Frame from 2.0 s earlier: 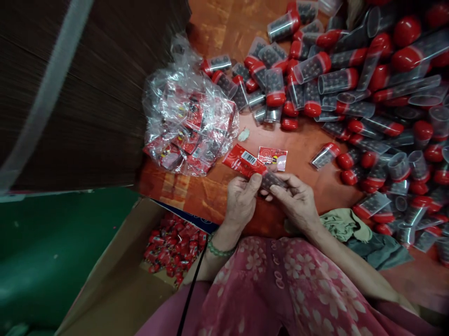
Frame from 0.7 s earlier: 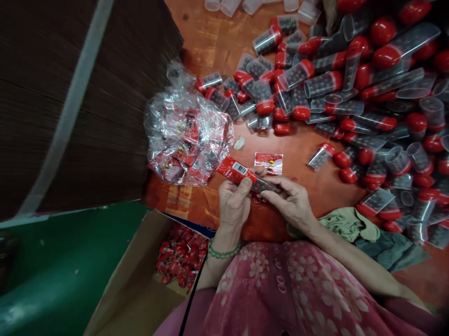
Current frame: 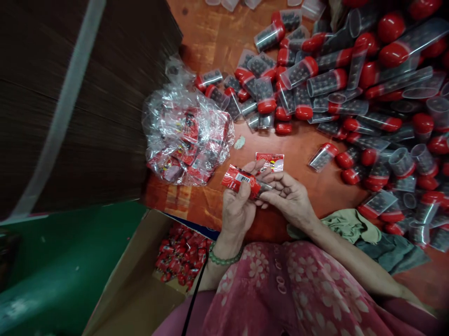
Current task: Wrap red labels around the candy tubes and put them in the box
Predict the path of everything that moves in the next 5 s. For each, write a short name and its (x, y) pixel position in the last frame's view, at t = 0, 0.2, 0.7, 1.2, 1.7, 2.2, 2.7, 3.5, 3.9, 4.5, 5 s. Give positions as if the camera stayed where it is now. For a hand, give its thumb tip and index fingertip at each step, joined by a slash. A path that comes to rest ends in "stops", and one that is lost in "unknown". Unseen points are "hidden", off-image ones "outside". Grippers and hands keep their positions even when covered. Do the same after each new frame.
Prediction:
clear candy tube with red cap: (258, 189) (259, 191) (242, 216) hidden hidden hidden hidden hidden hidden hidden hidden
red printed label sleeve: (240, 181) (244, 185) (228, 212) hidden hidden hidden hidden hidden hidden hidden hidden
clear candy tube with red cap: (323, 156) (323, 156) (323, 156) (323, 156) (323, 156) (322, 157) (324, 165) (321, 196) (302, 202) (295, 213) (304, 232)
red printed label sleeve: hidden hidden (268, 190) (268, 190) (268, 190) (268, 190) (270, 190) (272, 193) (271, 193) (278, 226) (280, 232)
light green rag: (349, 225) (349, 225) (349, 225) (322, 229) (330, 235) (320, 240) stops
left hand: (250, 179)/(259, 172) (252, 182)/(262, 177) (239, 212)/(246, 206) unknown
right hand: (261, 195)/(264, 183) (260, 203)/(268, 190) (262, 231)/(268, 216) (331, 232)/(316, 218) (327, 225)/(332, 232) (303, 170)/(318, 150) (323, 174)/(323, 159) (313, 206)/(314, 192) (283, 205)/(289, 202) (275, 224)/(286, 214) (287, 241)/(293, 232)

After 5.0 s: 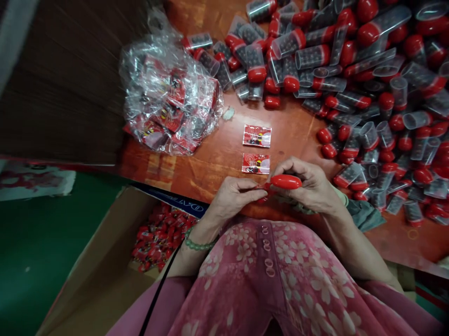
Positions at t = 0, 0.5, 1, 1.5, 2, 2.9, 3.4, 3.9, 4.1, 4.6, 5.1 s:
clear candy tube with red cap: (286, 183) (290, 215) (323, 222) (310, 217) (297, 206) (294, 186) (288, 177) (289, 162) (288, 153) (276, 149) (276, 148)
red printed label sleeve: (265, 189) (266, 208) (280, 215) (281, 215) (280, 207) (269, 177) (263, 161) (265, 146) (268, 143) (254, 128) (258, 134)
left hand: (269, 194)/(265, 200) (269, 217)/(271, 217) (277, 225)/(271, 225) (282, 219)/(278, 218) (285, 214)/(285, 206) (285, 190)/(288, 183) (287, 173)/(280, 172) (286, 153)/(286, 152) (293, 147)/(291, 148) (272, 127)/(277, 130) (275, 129)/(278, 131)
right hand: (271, 188)/(277, 184) (279, 219)/(279, 214) (319, 234)/(307, 214) (312, 228)/(295, 213) (295, 212)/(284, 208) (290, 187)/(280, 186) (285, 183)/(281, 169) (288, 166)/(283, 157) (296, 151)/(288, 151) (277, 156)/(271, 147) (276, 156)/(274, 152)

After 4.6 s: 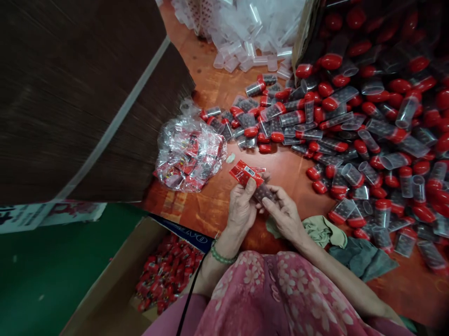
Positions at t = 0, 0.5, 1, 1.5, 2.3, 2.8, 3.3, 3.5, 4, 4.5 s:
clear candy tube with red cap: (264, 191) (263, 190) (264, 198) (257, 196) (261, 197) (228, 210) hidden hidden hidden hidden
red printed label sleeve: (246, 175) (249, 178) (250, 187) (248, 189) (252, 191) (214, 209) hidden hidden hidden hidden
light green rag: (321, 231) (321, 231) (321, 231) (321, 231) (321, 231) (321, 231) (298, 228) (296, 233) (319, 233) (289, 232)
left hand: (256, 177)/(264, 175) (258, 179)/(266, 176) (256, 186)/(268, 191) (253, 193)/(265, 189) (258, 194)/(270, 193) (220, 212)/(228, 205) (191, 249)/(186, 233) (277, 236)/(275, 223) (310, 240)/(294, 231) (251, 209)/(256, 199)
right hand: (263, 198)/(262, 188) (262, 198)/(264, 192) (259, 207)/(263, 205) (256, 208)/(259, 203) (256, 207)/(260, 198) (252, 232)/(250, 217) (300, 235)/(288, 228) (296, 231)/(294, 234) (347, 220)/(334, 207) (329, 218)/(324, 209)

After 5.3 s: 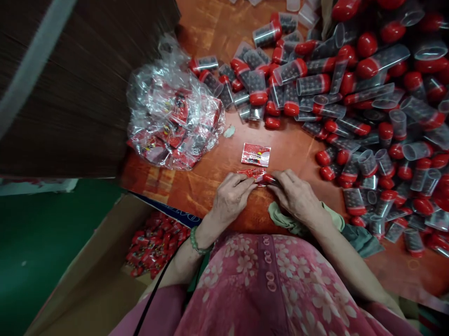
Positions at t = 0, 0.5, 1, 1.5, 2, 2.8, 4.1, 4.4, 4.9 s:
clear candy tube with red cap: (275, 181) (276, 183) (286, 178) (290, 184) (281, 207) (279, 204) (276, 205) (271, 200) (267, 194)
red printed label sleeve: (253, 176) (255, 179) (255, 179) (255, 181) (258, 200) (253, 204) (253, 195) (249, 188) (243, 177)
left hand: (255, 185)/(257, 181) (251, 182)/(253, 184) (256, 191)/(255, 191) (256, 192)/(253, 194) (260, 207)/(259, 206) (259, 217)/(260, 195) (263, 207)/(262, 206) (263, 200)/(261, 195) (256, 187)/(256, 185)
right hand: (270, 186)/(268, 178) (273, 187)/(269, 179) (278, 185)/(276, 179) (282, 190)/(279, 183) (280, 213)/(267, 200) (270, 214)/(260, 207) (269, 212)/(266, 201) (262, 206)/(262, 196) (269, 200)/(266, 189)

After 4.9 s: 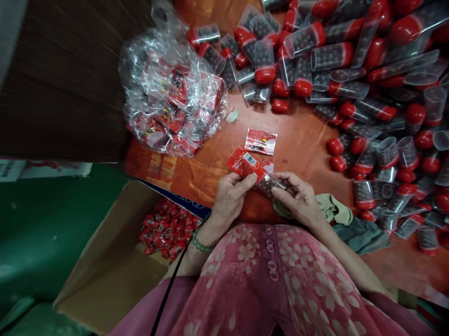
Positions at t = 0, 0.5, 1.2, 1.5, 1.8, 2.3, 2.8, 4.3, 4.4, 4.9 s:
clear candy tube with red cap: (271, 184) (267, 180) (269, 175) (269, 175) (270, 172) (268, 171) (262, 167) (249, 162) (249, 161) (253, 163)
red printed label sleeve: (246, 165) (238, 163) (247, 153) (244, 149) (240, 152) (242, 154) (234, 152) (231, 144) stops
left hand: (259, 176)/(260, 174) (257, 171)/(260, 162) (267, 167)/(274, 166) (252, 166)/(261, 156) (262, 162)/(266, 157) (258, 164)/(267, 161) (253, 157)/(262, 157) (238, 145)/(252, 147) (237, 146)/(252, 147) (241, 151)/(245, 150)
right hand: (272, 190)/(270, 178) (266, 188)/(262, 176) (263, 185)/(267, 175) (263, 180)/(267, 170) (261, 180)/(265, 171) (260, 176)/(264, 168) (258, 179)/(259, 168) (249, 167)/(254, 165) (248, 167)/(253, 164) (250, 174)/(251, 163)

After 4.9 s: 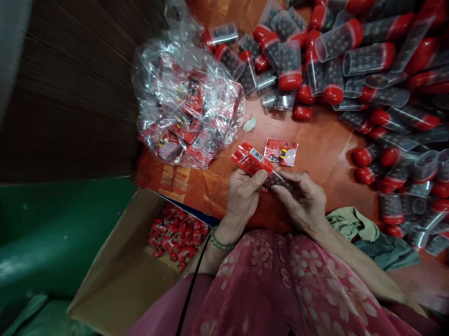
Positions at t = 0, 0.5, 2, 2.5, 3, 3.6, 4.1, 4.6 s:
clear candy tube with red cap: (279, 179) (277, 180) (284, 198) (157, 255) hidden hidden hidden hidden
red printed label sleeve: (251, 161) (246, 161) (269, 196) (133, 267) hidden hidden hidden hidden
clear candy tube with red cap: hidden hidden hidden hidden hidden hidden (363, 138) (326, 159)
red printed label sleeve: hidden hidden hidden (273, 184) (273, 184) (281, 178) (280, 172) (288, 179)
left hand: (269, 169)/(268, 164) (265, 172)/(267, 159) (292, 211)/(304, 201) (186, 236)/(190, 226) (227, 216)/(217, 202) (274, 188)/(285, 183) (282, 183)/(287, 175) (283, 178)/(282, 181)
right hand: (273, 189)/(274, 178) (272, 187)/(275, 177) (280, 214)/(297, 208) (272, 223)/(269, 211) (283, 193)/(280, 180) (312, 186)/(299, 180) (354, 153)/(343, 143) (322, 162)/(317, 146)

